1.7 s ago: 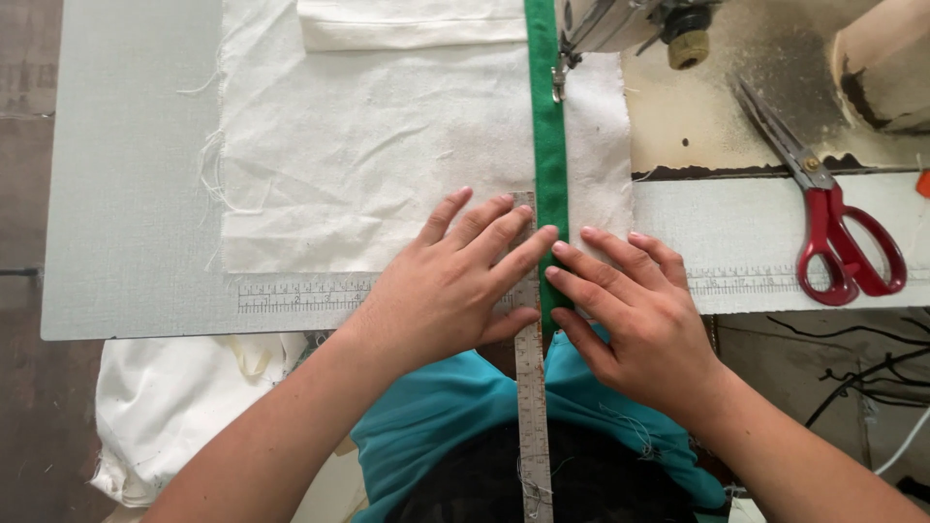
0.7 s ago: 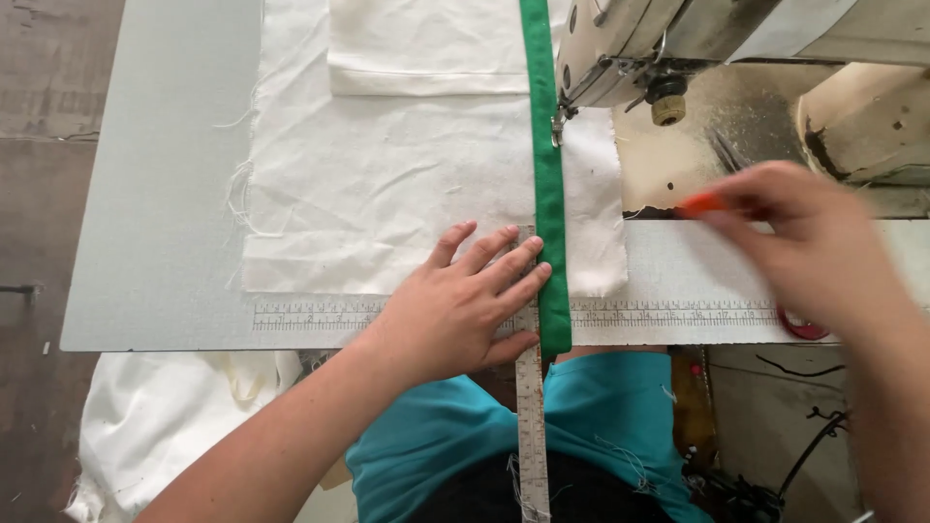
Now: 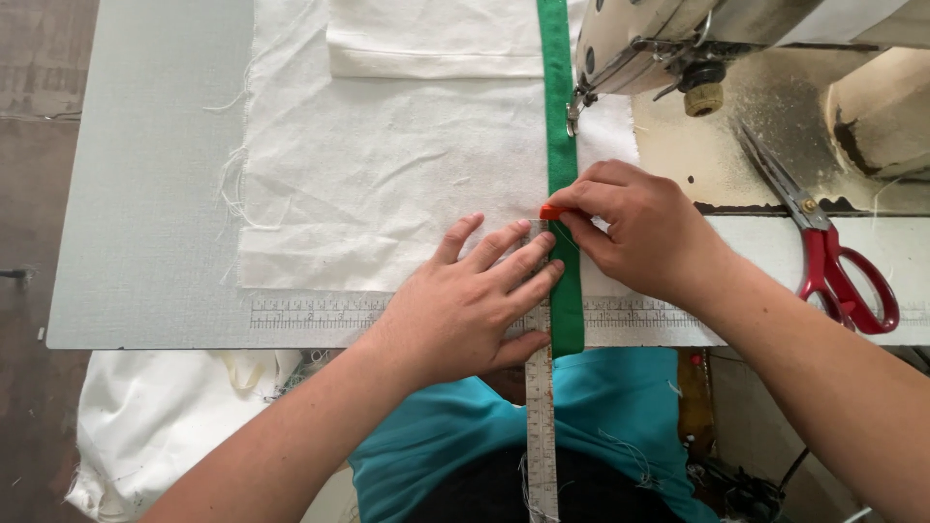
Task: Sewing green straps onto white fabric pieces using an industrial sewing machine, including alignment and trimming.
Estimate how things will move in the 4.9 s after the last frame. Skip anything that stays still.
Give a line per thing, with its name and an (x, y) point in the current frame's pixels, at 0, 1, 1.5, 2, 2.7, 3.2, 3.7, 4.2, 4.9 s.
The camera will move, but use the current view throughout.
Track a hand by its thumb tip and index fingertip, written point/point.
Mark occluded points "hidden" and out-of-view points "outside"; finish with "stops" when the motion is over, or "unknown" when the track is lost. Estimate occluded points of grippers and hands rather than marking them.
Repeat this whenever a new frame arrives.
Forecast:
white fabric panel with pocket: (436, 116) (436, 116) (436, 116) (436, 116) (445, 105) (444, 79) (446, 24) (445, 23) (428, 46)
green strap: (562, 182) (570, 179) (570, 196) (581, 185) (582, 169) (578, 141) (578, 117) (571, 116) (573, 150)
metal ruler: (541, 400) (521, 368) outside hidden hidden hidden hidden hidden outside
orange tailor's chalk: (554, 211) outside stops
left hand: (553, 335)/(558, 267) (550, 198)/(559, 171) (550, 207)/(549, 211) (535, 314)/(499, 271) (572, 263)/(568, 202) (569, 232)/(564, 177) (572, 167)/(569, 111) (575, 156)/(570, 82) (576, 162)/(544, 109)
right hand: (559, 213)/(547, 206) (544, 481)/(549, 495) outside (877, 250)/(885, 216) (610, 310)/(591, 276) (599, 283)/(587, 244) (594, 232)/(585, 182) (841, 308)/(828, 263) (762, 228)/(765, 215)

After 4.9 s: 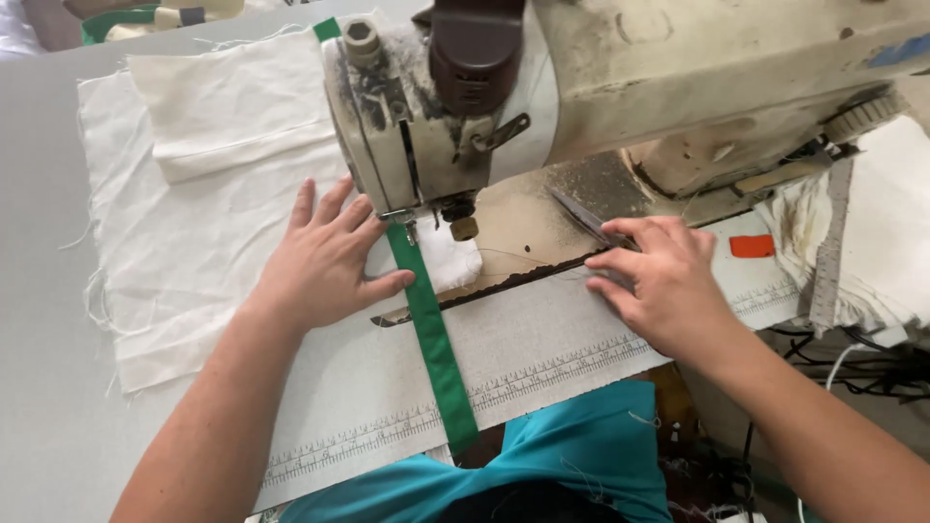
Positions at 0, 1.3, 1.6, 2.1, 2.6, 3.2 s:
white fabric panel with pocket: (269, 196) (268, 198) (275, 178) (253, 312) (333, 344) (332, 345)
green strap: (408, 261) (414, 276) (410, 261) (417, 248) stops
red-handled scissors: (607, 240) (607, 240) (628, 240) (634, 204) stops
left hand: (414, 272)/(382, 225) (408, 278)/(390, 223) (366, 193)/(365, 135) (310, 207)/(282, 155) (355, 312)/(307, 252) (387, 300)/(342, 241)

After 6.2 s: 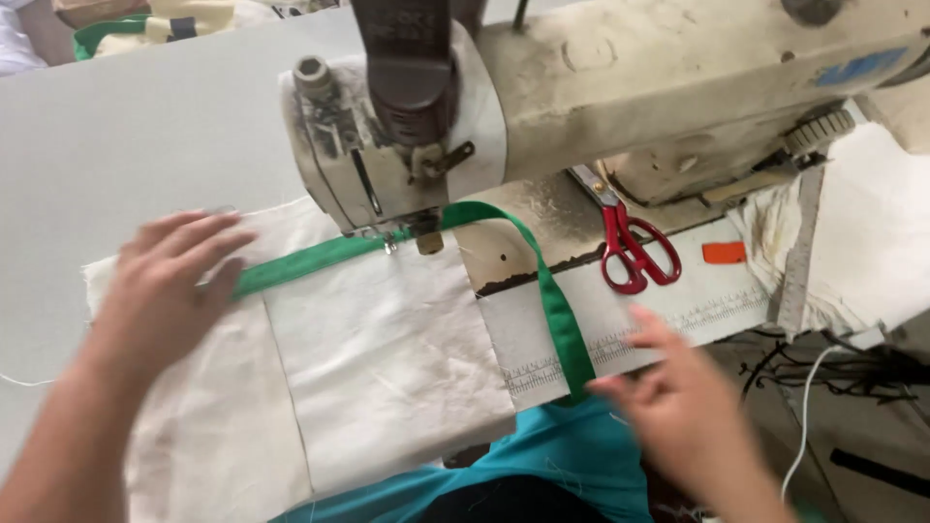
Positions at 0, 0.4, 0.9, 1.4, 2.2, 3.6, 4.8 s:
white fabric panel with pocket: (308, 363) (434, 357) (481, 357) (476, 334) (488, 339) (500, 315) (487, 306)
green strap: (458, 214) (356, 257) (382, 273) (382, 272) (383, 272) (387, 284) (376, 283)
left hand: (249, 266)/(259, 231) (288, 393)/(301, 345) (400, 382)/(379, 305) (396, 380)/(378, 305) (400, 374)/(380, 303) (414, 340)/(385, 267) (440, 425)/(408, 342)
right hand: (607, 368)/(624, 309) (477, 132)/(419, 105) (804, 201)/(795, 205) (818, 150)/(816, 155) (805, 177)/(828, 156) (423, 338)/(398, 272) (446, 416)/(422, 361)

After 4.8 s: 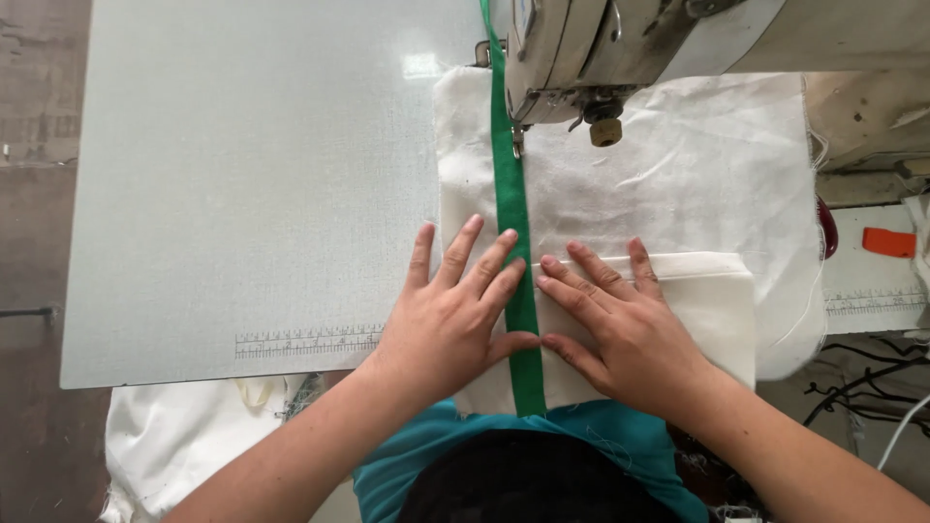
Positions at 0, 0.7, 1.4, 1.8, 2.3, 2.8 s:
white fabric panel with pocket: (625, 240) (616, 189) (617, 172) (612, 153) (617, 128) (615, 123)
green strap: (509, 189) (509, 154) (504, 146) (503, 130) (496, 94) (497, 95)
left hand: (544, 350)/(524, 260) (535, 290)/(519, 208) (536, 333)/(521, 228) (534, 315)/(516, 217) (527, 260)/(515, 163) (522, 259)/(508, 181)
right hand: (548, 343)/(538, 281) (542, 295)/(530, 227) (540, 325)/(533, 238) (535, 310)/(528, 221) (532, 254)/(524, 169) (549, 285)/(530, 247)

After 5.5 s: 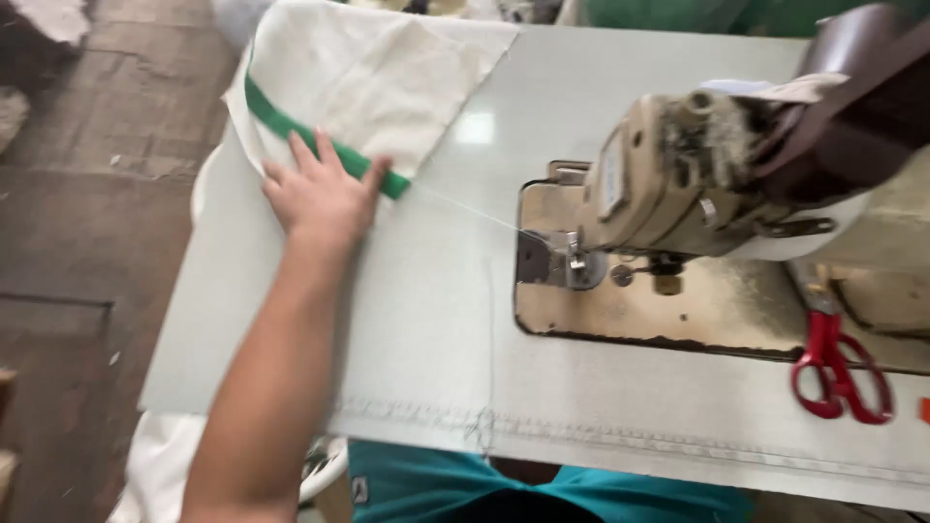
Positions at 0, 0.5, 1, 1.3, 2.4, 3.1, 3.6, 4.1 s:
white fabric panel with pocket: (363, 94) (296, 296) (292, 330) (282, 331) (377, 297) stops
green strap: (288, 128) (263, 438) (419, 374) (409, 368) (466, 332) (481, 490) (384, 505) (472, 390)
red-handled scissors: (824, 320) (836, 315) (557, 452) (538, 398) (759, 298) stops
left hand: (396, 155)/(324, 127) (446, 364)/(408, 287) (447, 402)/(394, 314) (435, 395)/(381, 316) outside outside (310, 94)/(321, 99) (436, 157)/(438, 157)

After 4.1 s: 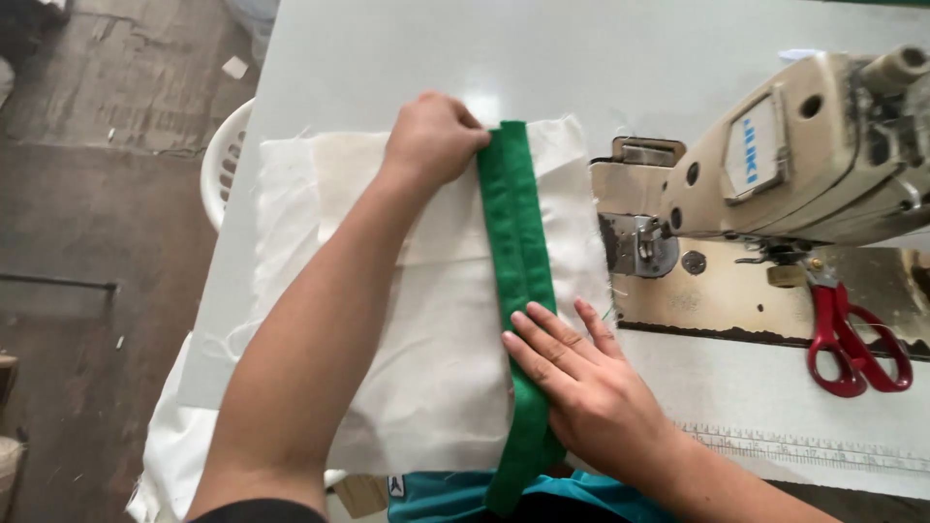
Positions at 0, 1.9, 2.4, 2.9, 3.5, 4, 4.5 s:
white fabric panel with pocket: (429, 291) (429, 291) (429, 291) (429, 291) (429, 291) (429, 291) (503, 366)
green strap: (530, 392) (535, 427) (543, 395) (538, 384) (524, 366) (526, 357) (602, 392)
orange tailor's chalk: hidden hidden outside (864, 392) (531, 392) (516, 392) outside
left hand: (479, 143)/(479, 143) (531, 366)/(524, 323) (535, 397)/(532, 326) (532, 419)/(530, 320) (526, 419)/(520, 322) (529, 418)/(523, 319) (610, 358)/(586, 268)
right hand: (540, 375)/(505, 344) (573, 451)/(541, 412) outside (858, 399)/(836, 388) (534, 398)/(526, 389) (518, 401)/(513, 390) outside

